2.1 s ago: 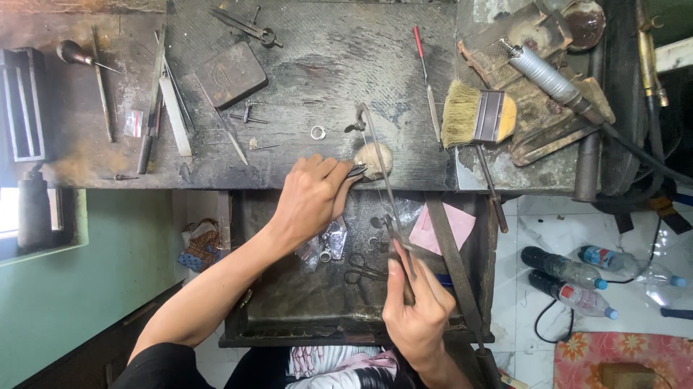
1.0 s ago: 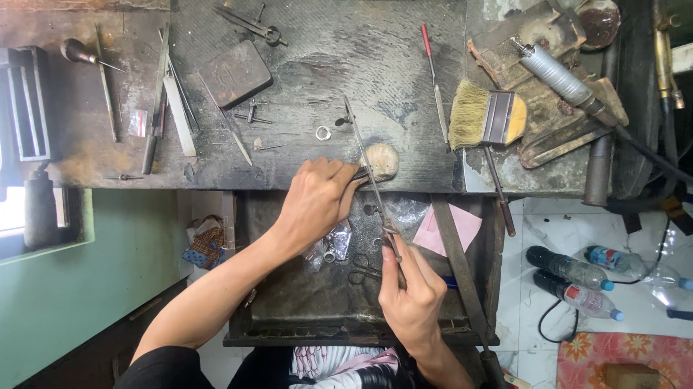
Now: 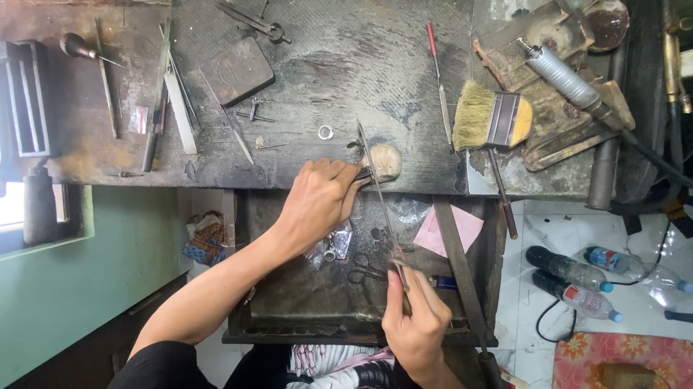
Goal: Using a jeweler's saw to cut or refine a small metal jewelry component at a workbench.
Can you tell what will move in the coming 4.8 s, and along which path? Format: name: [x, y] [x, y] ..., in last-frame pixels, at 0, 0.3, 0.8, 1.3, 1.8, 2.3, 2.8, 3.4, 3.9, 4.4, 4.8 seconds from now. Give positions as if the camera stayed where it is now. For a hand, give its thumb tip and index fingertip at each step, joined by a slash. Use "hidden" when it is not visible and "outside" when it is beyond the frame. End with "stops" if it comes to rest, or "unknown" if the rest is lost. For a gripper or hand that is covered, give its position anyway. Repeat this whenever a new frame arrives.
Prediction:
jeweler's saw with wooden handle: [384, 212] [383, 210] [378, 198] [379, 186] [383, 211] [378, 180] [383, 215] [408, 203] [390, 203] [379, 201] [423, 190]
small dark pliers: [362, 174] [360, 174] [360, 174] [362, 175] [360, 174] [361, 173] [359, 174] [360, 173] [357, 173] [359, 175] [342, 193]
tiny silver jewelry piece: [372, 170] [371, 170] [371, 169] [373, 171] [371, 169] [373, 169] [371, 170] [372, 168] [370, 169] [369, 170] [364, 183]
left hand: [360, 180]/[353, 175] [360, 181]/[352, 177] [360, 181]/[354, 171] [361, 181]/[355, 170] [360, 182]/[356, 169] [361, 180]/[355, 170] [362, 180]/[353, 173] [364, 180]/[345, 185] [364, 178]/[343, 187] [362, 180]/[344, 190] [365, 194]/[352, 207]
right hand: [392, 275]/[397, 266] [390, 271]/[392, 262] [391, 255]/[395, 237] [384, 242]/[388, 223] [393, 273]/[399, 255] [385, 238]/[389, 215] [395, 280]/[400, 258] [409, 273]/[411, 256] [399, 263]/[403, 257] [393, 251]/[396, 235] [389, 260]/[404, 237]

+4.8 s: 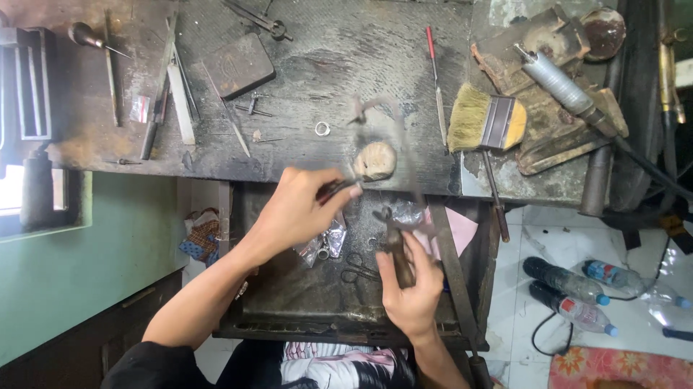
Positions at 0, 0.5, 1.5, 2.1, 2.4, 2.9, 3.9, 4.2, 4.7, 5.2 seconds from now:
jeweler's saw with wooden handle: [416, 189] [433, 168] [414, 166] [433, 168] [449, 182] [424, 193] [371, 194] stops
small dark pliers: [336, 188] [347, 232] [345, 228] [339, 190] [349, 168] [353, 167] stops
tiny silver jewelry piece: [357, 179] [374, 228] [368, 231] [363, 189] [360, 166] stops
left hand: [358, 190]/[345, 203] [365, 240]/[361, 223] [347, 232]/[352, 227] [347, 202]/[340, 197] [347, 176]/[339, 169] [360, 176]/[342, 177] stops
right hand: [380, 257]/[395, 235] [381, 237]/[398, 208] [369, 239]/[394, 199] [397, 231]/[411, 202] [417, 240]/[425, 215] [394, 255]/[419, 224] [377, 246]/[381, 238] [377, 242]/[378, 239] [376, 241]/[377, 243] [375, 246]/[380, 235]

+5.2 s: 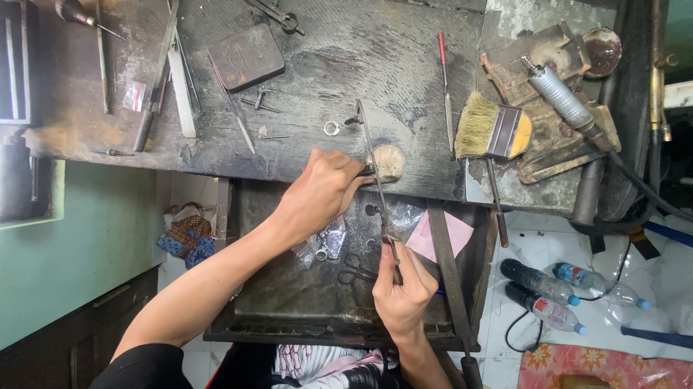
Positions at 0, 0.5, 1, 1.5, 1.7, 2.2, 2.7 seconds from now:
jeweler's saw with wooden handle: [380, 192] [381, 196] [419, 193] [457, 159] [458, 159] [443, 155] [442, 191]
small dark pliers: [364, 171] [364, 170] [361, 170] [369, 207] [369, 208] [366, 202] [363, 165]
tiny silver jewelry piece: [374, 168] [374, 166] [375, 167] [382, 213] [382, 213] [377, 201] [375, 162]
left hand: [369, 180]/[353, 182] [368, 179]/[353, 181] [372, 179]/[348, 186] [372, 215]/[381, 204] [371, 216]/[383, 203] [371, 213]/[379, 203] [371, 171]/[351, 175]
right hand: [385, 248]/[390, 238] [387, 252]/[391, 238] [382, 245]/[404, 226] [384, 220]/[408, 192] [383, 221]/[412, 191] [383, 218]/[409, 188] [407, 250]/[431, 219]

